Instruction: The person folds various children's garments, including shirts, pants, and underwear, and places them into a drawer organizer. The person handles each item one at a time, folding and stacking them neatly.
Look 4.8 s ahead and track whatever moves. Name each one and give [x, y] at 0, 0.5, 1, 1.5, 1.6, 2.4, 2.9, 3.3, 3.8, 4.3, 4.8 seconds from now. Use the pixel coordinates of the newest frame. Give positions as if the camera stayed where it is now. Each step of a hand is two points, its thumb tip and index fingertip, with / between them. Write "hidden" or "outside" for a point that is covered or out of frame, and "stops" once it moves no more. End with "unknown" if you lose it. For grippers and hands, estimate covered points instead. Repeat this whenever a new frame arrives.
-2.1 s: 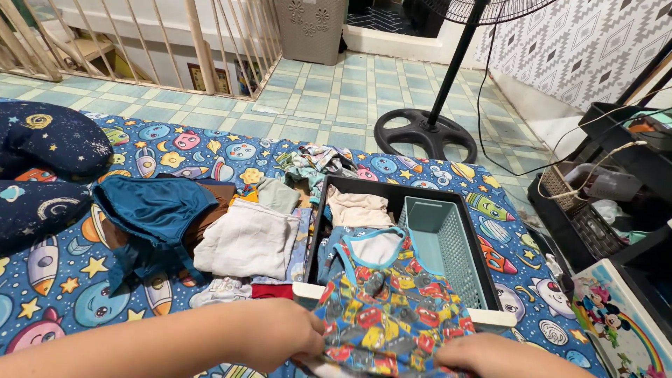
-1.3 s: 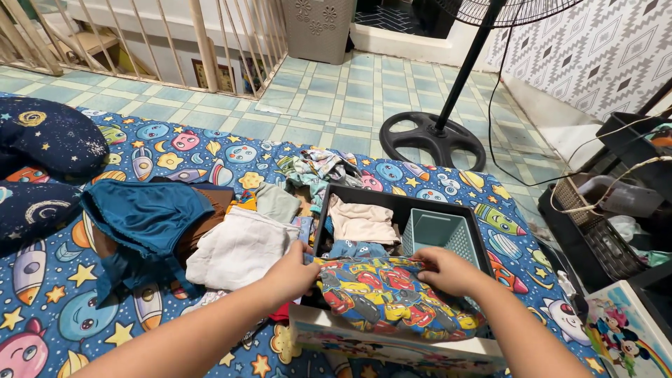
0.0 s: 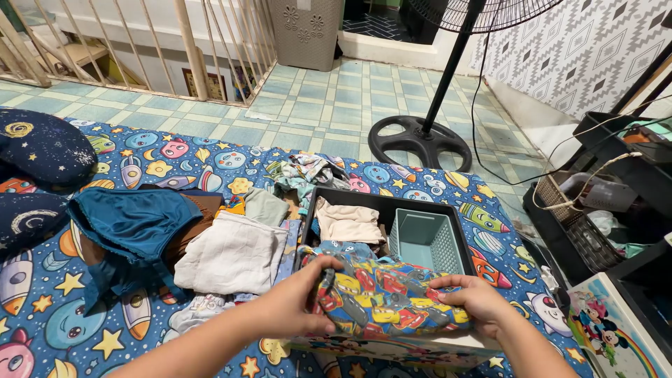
colorful car-print tank top: [386, 297] [377, 308] [385, 311] [381, 312] [380, 313] [398, 275] [372, 293] [369, 292] [368, 289] [376, 240] [400, 240]
left hand: [328, 333]/[339, 273] [315, 305]/[297, 279] [335, 339]/[352, 305] [327, 355]/[340, 329] [315, 361]/[330, 333] [326, 213]/[305, 173] [315, 246]/[313, 236] [308, 252]/[308, 234] [309, 258]/[314, 239] [348, 206]/[342, 183] [391, 219]/[369, 176]
right hand: [439, 295]/[430, 286] [439, 304]/[433, 303] [438, 309]/[430, 305] [438, 305]/[433, 303] [436, 306]/[433, 303] [497, 284]/[478, 258] [437, 255]/[435, 253] [429, 246]/[424, 244] [423, 259]/[422, 255] [412, 209]/[407, 205] [423, 227]/[418, 217]

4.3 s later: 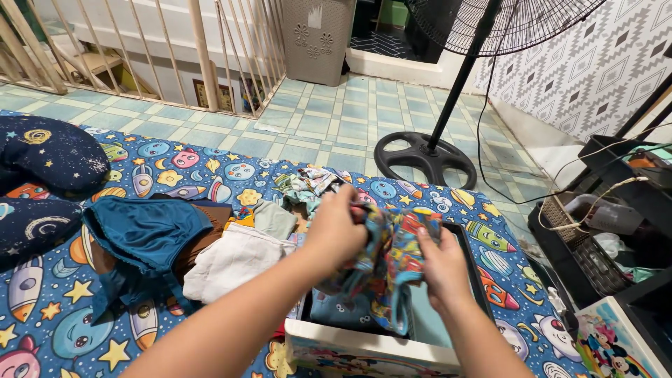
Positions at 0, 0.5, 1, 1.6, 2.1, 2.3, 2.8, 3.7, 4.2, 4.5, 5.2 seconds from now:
colorful car-print tank top: [386, 260] [410, 261] [459, 273] [429, 299] [425, 322] [432, 298] [429, 294] [431, 306] stops
white folded garment: [235, 262] [235, 262] [235, 262] [235, 262] [235, 262] [235, 262] [235, 262] [235, 262] [235, 262] [242, 262] [426, 277]
left hand: [358, 225]/[353, 202] [402, 240]/[380, 197] [424, 258]/[400, 231] [377, 287]/[379, 266] [377, 289]/[379, 273] [377, 289]/[379, 274] [377, 289]/[379, 275] [326, 255]/[327, 243] [273, 322]/[275, 295] [268, 281]/[267, 265] [429, 254]/[424, 243]
right hand: [422, 229]/[416, 224] [433, 248]/[428, 237] [483, 252]/[478, 243] [450, 278]/[462, 260] [420, 293]/[418, 269] [411, 311]/[411, 280] [403, 312]/[409, 286] [359, 321]/[358, 284] [360, 320]/[355, 283] [361, 320]/[357, 283] [447, 264]/[409, 249]

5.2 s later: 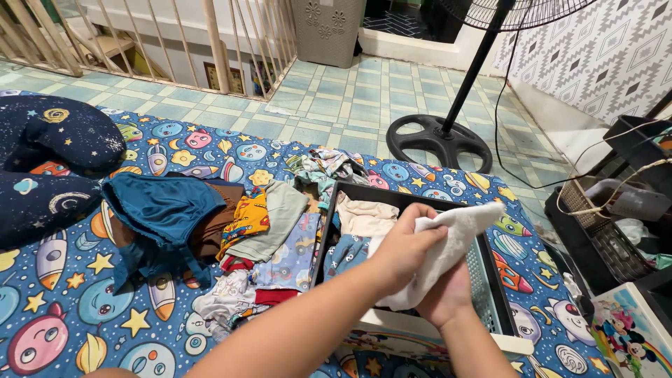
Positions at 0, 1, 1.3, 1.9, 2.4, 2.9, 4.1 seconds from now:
pale green tank top with red trim: [274, 218] [274, 218] [274, 218] [274, 218] [274, 218] [274, 218] [288, 216]
left hand: [445, 228]/[439, 219] [385, 266]/[381, 243] [386, 265]/[381, 242] [389, 266]/[383, 243] [387, 267]/[383, 244] [344, 233]/[346, 219] [277, 247]/[274, 227]
right hand: [462, 240]/[423, 227] [446, 225]/[441, 232] [441, 227]/[450, 207] [426, 256]/[426, 246] [426, 241]/[428, 218] [396, 284]/[401, 246] [394, 284]/[396, 257]

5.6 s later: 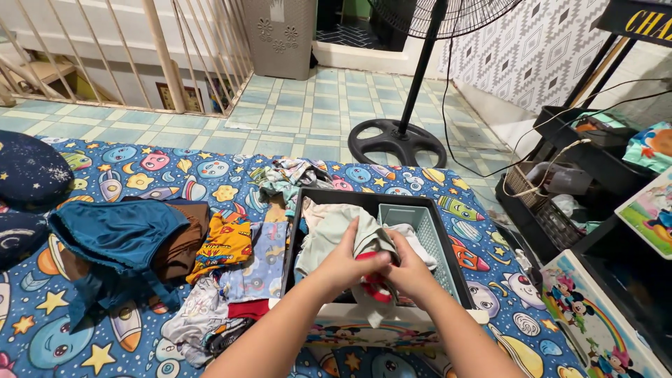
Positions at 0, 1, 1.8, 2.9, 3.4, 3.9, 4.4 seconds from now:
pale green tank top with red trim: [344, 252] [358, 220] [325, 230] [344, 231] [327, 284] [327, 276] [338, 265]
pale green shorts: hidden hidden [399, 266] [423, 259] [416, 269] stops
left hand: [381, 255]/[358, 221] [315, 170]/[327, 160] [307, 188]/[312, 178] [307, 192]/[312, 189] [326, 276]/[314, 270] [299, 229]/[282, 218] [302, 230]/[292, 206]
right hand: [374, 261]/[379, 233] [398, 217]/[395, 201] [424, 203]/[412, 194] [441, 215]/[428, 207] [419, 235]/[422, 226] [373, 240]/[387, 227] [420, 247]/[431, 244]

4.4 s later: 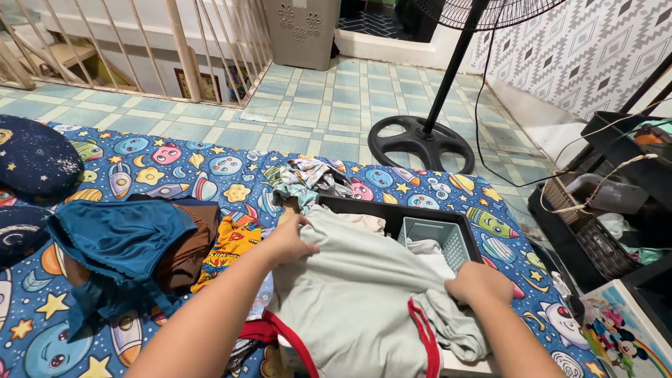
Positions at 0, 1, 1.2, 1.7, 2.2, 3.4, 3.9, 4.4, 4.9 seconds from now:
pale green tank top with red trim: [355, 296] [351, 292] [354, 273] [355, 294] [360, 325] stops
pale green shorts: [454, 323] [454, 323] [454, 323] [471, 257] [479, 259] [410, 228] [392, 270] [391, 245] [362, 223]
left hand: [317, 252]/[306, 222] [308, 228]/[317, 197] [309, 221]/[301, 183] [344, 237]/[330, 204] [459, 193]/[452, 173] [348, 192]/[309, 175] [368, 252]/[331, 215] [336, 273]/[347, 239] [321, 194]/[325, 195]
right hand: [450, 281]/[462, 278] [402, 229]/[410, 233] [442, 205]/[443, 213] [485, 195]/[498, 191] [524, 122]/[528, 119] [485, 232]/[409, 212] [418, 214]/[413, 200] [431, 118]/[426, 126] [425, 208]/[428, 197]

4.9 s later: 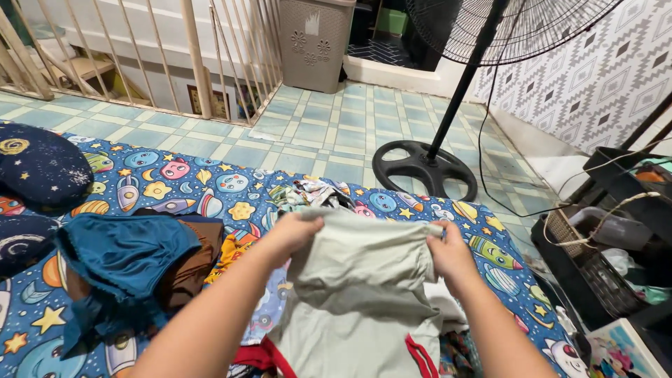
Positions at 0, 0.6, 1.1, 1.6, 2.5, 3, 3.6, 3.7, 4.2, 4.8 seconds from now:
pale green tank top with red trim: [355, 331] [357, 311] [364, 303] [376, 340] [366, 369] [389, 358] [424, 303] [422, 296] [420, 296] [421, 234]
pale green shorts: [365, 252] [363, 254] [370, 232] [394, 373] hidden hidden hidden hidden hidden hidden
left hand: [325, 220]/[330, 220] [330, 248]/[314, 238] [333, 224]/[317, 215] [295, 347]/[318, 336] [310, 314]/[299, 313] [310, 285]/[314, 276] [324, 229]/[318, 192] [305, 228]/[292, 190] [447, 214]/[436, 184] [400, 256]/[373, 224]
right hand: [428, 237]/[431, 226] [400, 258]/[417, 255] [418, 251]/[437, 235] [449, 369]/[443, 356] [430, 331]/[441, 339] [481, 338]/[489, 305] [486, 301]/[522, 253] [494, 304]/[543, 258] [455, 208]/[437, 189] [458, 212]/[488, 205]

